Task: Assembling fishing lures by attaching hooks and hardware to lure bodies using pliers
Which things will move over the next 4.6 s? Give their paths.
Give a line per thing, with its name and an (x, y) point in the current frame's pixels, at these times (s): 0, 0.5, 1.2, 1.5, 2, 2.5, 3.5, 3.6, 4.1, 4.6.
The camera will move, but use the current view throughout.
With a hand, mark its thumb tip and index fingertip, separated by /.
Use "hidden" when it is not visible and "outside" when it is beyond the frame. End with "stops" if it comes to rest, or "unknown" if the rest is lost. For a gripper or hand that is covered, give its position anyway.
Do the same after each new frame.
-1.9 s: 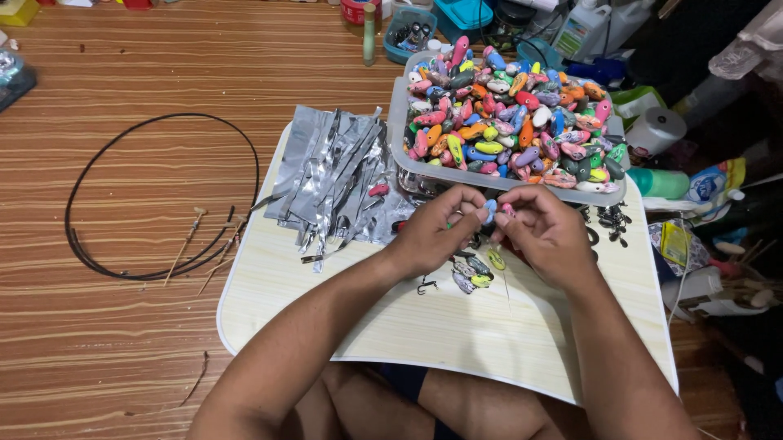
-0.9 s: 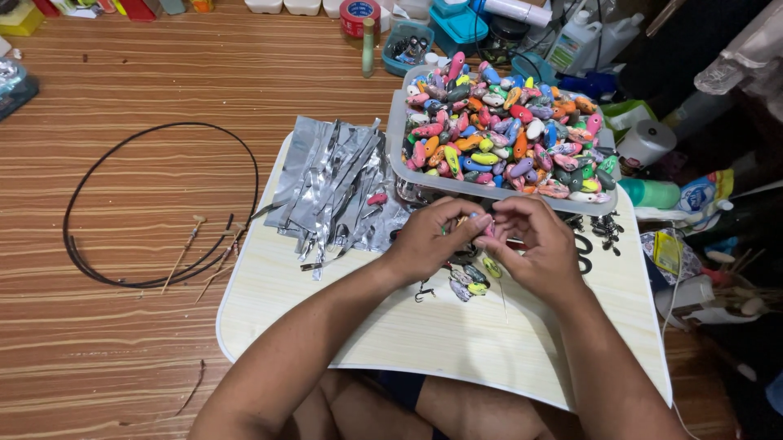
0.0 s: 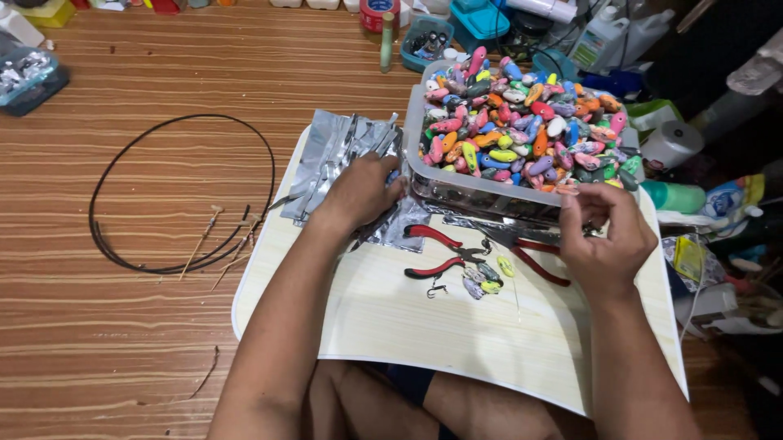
pale pink lure body: hidden hidden hidden hidden hidden (441, 155) (428, 141) (429, 142) (445, 157) (489, 201)
left hand: (400, 182)/(394, 173) (400, 205)/(399, 153) (397, 148)/(397, 122) (414, 155)/(413, 137) (411, 166)/(411, 146) (437, 161)/(446, 137) (423, 140)/(430, 138) (423, 137)/(431, 139) (444, 152)/(446, 152) (487, 201)/(495, 193)
right hand: (572, 197)/(587, 189) (610, 189)/(624, 182) (581, 187)/(591, 176) (550, 196)/(559, 184) (539, 198)/(546, 185) (528, 200)/(535, 185) (547, 194)/(555, 180) (545, 193)/(553, 180) (546, 193)/(552, 179) (515, 217)/(523, 196)

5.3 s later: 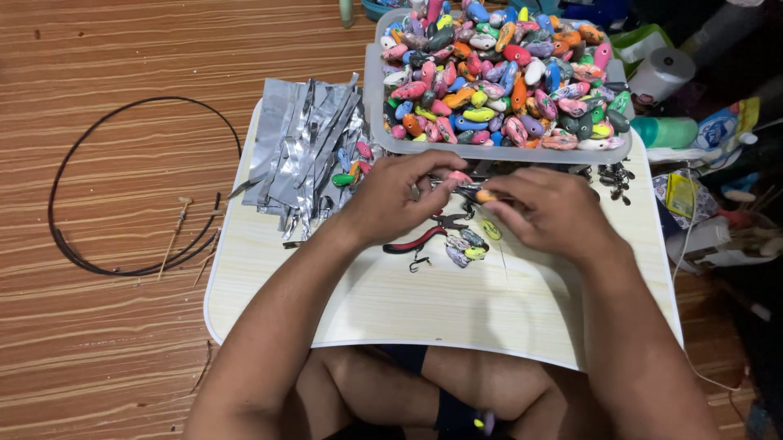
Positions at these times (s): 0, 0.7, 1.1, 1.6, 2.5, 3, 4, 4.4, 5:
pale pink lure body: (459, 178) (459, 187) (453, 199) (453, 194) hidden hidden hidden hidden hidden
orange lure body: (486, 196) (479, 194) (476, 195) (475, 192) (478, 192) (483, 185) (491, 178) (485, 178) (483, 175)
orange patterned lure body: (355, 170) (355, 170) (355, 170) (355, 170) hidden hidden hidden (359, 159) (362, 154)
left hand: (446, 185)/(460, 168) (458, 204)/(459, 179) (454, 213)/(450, 198) (453, 209)/(469, 189) (367, 154)/(342, 159) (343, 141)/(333, 153) (354, 172)/(342, 188) (357, 151)/(346, 162) (357, 154)/(364, 149)
right hand: (496, 204)/(489, 188) (487, 202)/(480, 184) (487, 201)/(483, 188) (486, 201)/(481, 194) (501, 194)/(482, 179) (497, 191)/(488, 178) (500, 185)/(496, 163) (495, 187)/(490, 166) (496, 186)/(486, 174)

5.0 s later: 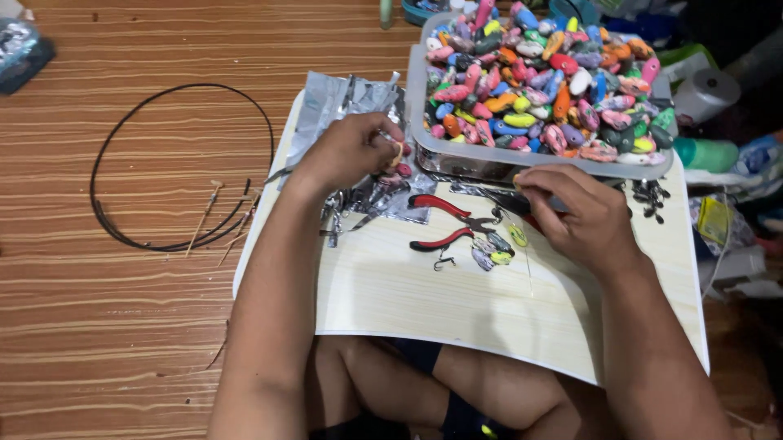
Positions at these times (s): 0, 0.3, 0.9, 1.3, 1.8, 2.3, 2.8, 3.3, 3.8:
red-handled long-nose pliers: (513, 203) (513, 203) (513, 203) (513, 203) (550, 209) (542, 220) (535, 226) (541, 237) (637, 253)
orange lure body: (519, 180) (509, 185) (487, 206) (394, 160) (399, 171) hidden hidden hidden hidden
orange patterned lure body: (398, 150) (390, 152) (477, 203) (388, 163) (413, 165) hidden hidden hidden hidden
left hand: (392, 149)/(399, 146) (385, 165)/(385, 152) (471, 205)/(478, 198) (376, 161)/(369, 163) (372, 121)/(371, 120) (439, 135)/(445, 113) (447, 136)/(464, 127) (471, 136)/(479, 121) (564, 136)/(551, 134)
right hand: (531, 192)/(523, 179) (523, 192)/(517, 192) (494, 213)/(505, 214) (568, 245)/(583, 241) (562, 241)/(577, 239) (580, 229)/(585, 225) (570, 220)/(559, 212) (564, 225)/(555, 218) (574, 221)/(566, 211)

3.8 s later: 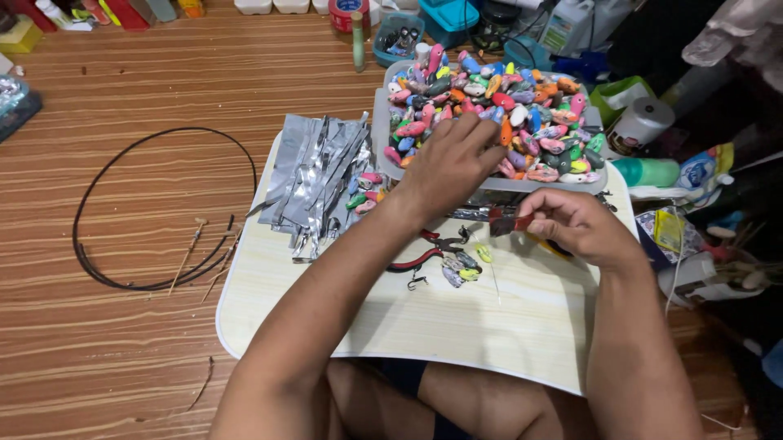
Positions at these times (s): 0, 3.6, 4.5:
red-handled long-nose pliers: (511, 224) (604, 350) (480, 200)
coral pink lure body: hidden (423, 181) (401, 171)
left hand: (508, 154)/(497, 153) (409, 192)/(414, 168) (394, 182)/(396, 155)
right hand: (528, 226)/(521, 219) (586, 242)/(597, 253) (522, 220)/(517, 200)

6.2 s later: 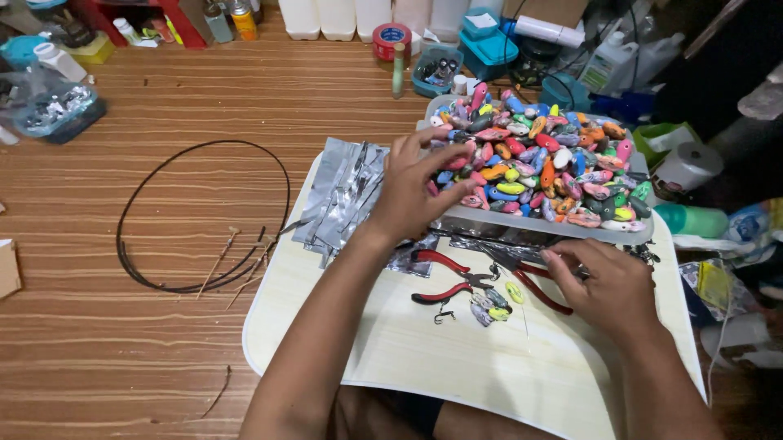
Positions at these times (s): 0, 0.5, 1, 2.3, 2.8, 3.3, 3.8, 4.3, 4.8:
handful of colourful lure bodies: hidden hidden hidden (442, 179) (441, 180) (441, 180) (405, 150) stops
left hand: (476, 188)/(472, 153) (450, 164)/(458, 152) (449, 170)/(456, 154) (451, 176)/(454, 163) (456, 189)/(452, 168) (454, 177)/(449, 166) (407, 147)/(399, 146) (402, 148)/(383, 132) (400, 142)/(402, 125)
right hand: (553, 255)/(558, 247) (551, 258)/(556, 249) (502, 192)/(501, 178) (496, 147)/(492, 139) (520, 146)/(513, 132) (492, 153)/(488, 142) (467, 165)/(462, 150) (443, 175)/(450, 161) (450, 171)/(450, 150)

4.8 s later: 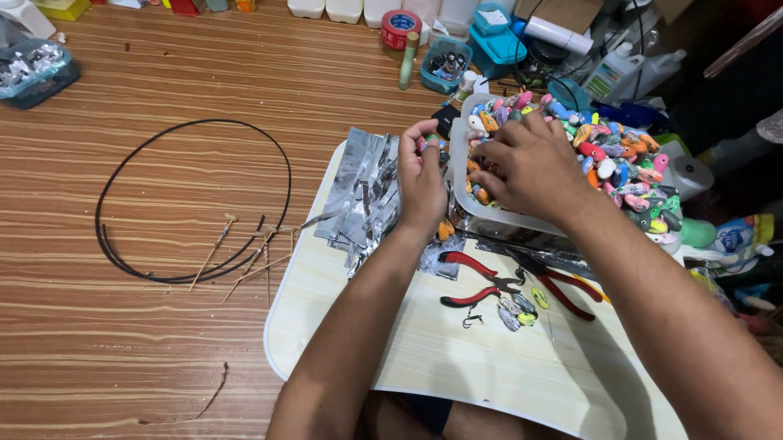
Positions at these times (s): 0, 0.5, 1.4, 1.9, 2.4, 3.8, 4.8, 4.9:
coral pink lure body: (423, 144) (427, 143) (432, 141) (441, 144) (425, 147) (422, 146) (422, 207) hidden
handful of colourful lure bodies: (436, 147) (428, 145) (447, 164) (450, 156) (438, 166) (436, 163) (428, 211) (419, 233)
mottled pink lure body: hidden hidden hidden hidden hidden (558, 267) (552, 283) (550, 282)
left hand: (434, 140)/(437, 123) (437, 141)/(447, 125) (481, 174)/(467, 150) (480, 187)/(480, 169) (457, 155)/(465, 143) (459, 154)/(463, 140) (445, 230)/(435, 215) (443, 231)/(439, 215)
right hand: (480, 174)/(481, 152) (507, 154)/(520, 150) (502, 153)/(510, 145) (556, 129)/(530, 106) (547, 130)/(526, 114) (558, 275)/(552, 251) (562, 291)/(548, 276) (561, 291)/(546, 275)

